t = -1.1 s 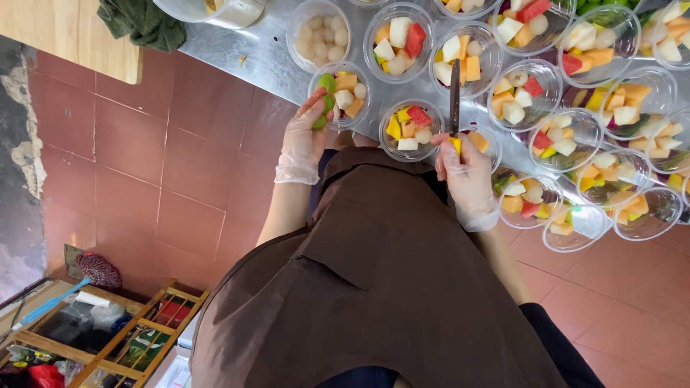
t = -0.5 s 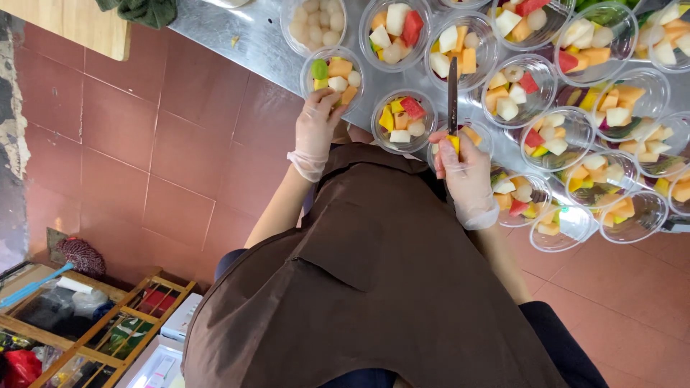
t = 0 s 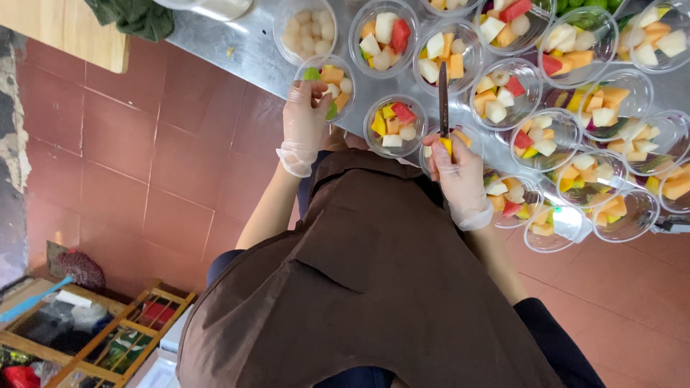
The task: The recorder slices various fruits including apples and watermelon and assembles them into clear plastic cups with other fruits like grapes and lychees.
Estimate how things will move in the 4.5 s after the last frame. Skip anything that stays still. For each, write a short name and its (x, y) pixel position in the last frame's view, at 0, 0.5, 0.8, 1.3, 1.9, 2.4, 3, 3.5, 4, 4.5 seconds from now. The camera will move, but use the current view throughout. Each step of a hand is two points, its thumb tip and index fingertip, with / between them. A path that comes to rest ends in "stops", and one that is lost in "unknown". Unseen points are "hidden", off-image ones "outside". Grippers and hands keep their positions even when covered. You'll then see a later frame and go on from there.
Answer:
knife with yellow handle: (444, 113) (463, 123) (478, 123) (541, 174) (536, 164) (508, 124) (468, 127) (492, 138) (503, 152) (504, 148)
handful of green grape halves: (328, 103) (388, 47) (390, 53) (394, 62) (398, 73) stops
handful of green grape halves: hidden hidden hidden hidden outside (437, 19) (433, 11) (430, 5) outside outside
left hand: (331, 98)/(326, 88) (389, 59)/(394, 25) (413, 46)/(416, 27) outside outside (449, 11)/(457, 13) (381, 58)/(376, 49) (438, 11)/outside outside (449, 20)/(468, 9)
right hand: (435, 144)/(426, 146) (449, 153)/(439, 153) (462, 155)/(451, 154) (514, 190)/(497, 183) (512, 183)/(497, 178) (486, 156)/(473, 152) (456, 158)/(444, 159) (475, 167)/(461, 165) (482, 180)/(467, 177) (482, 176)/(469, 172)

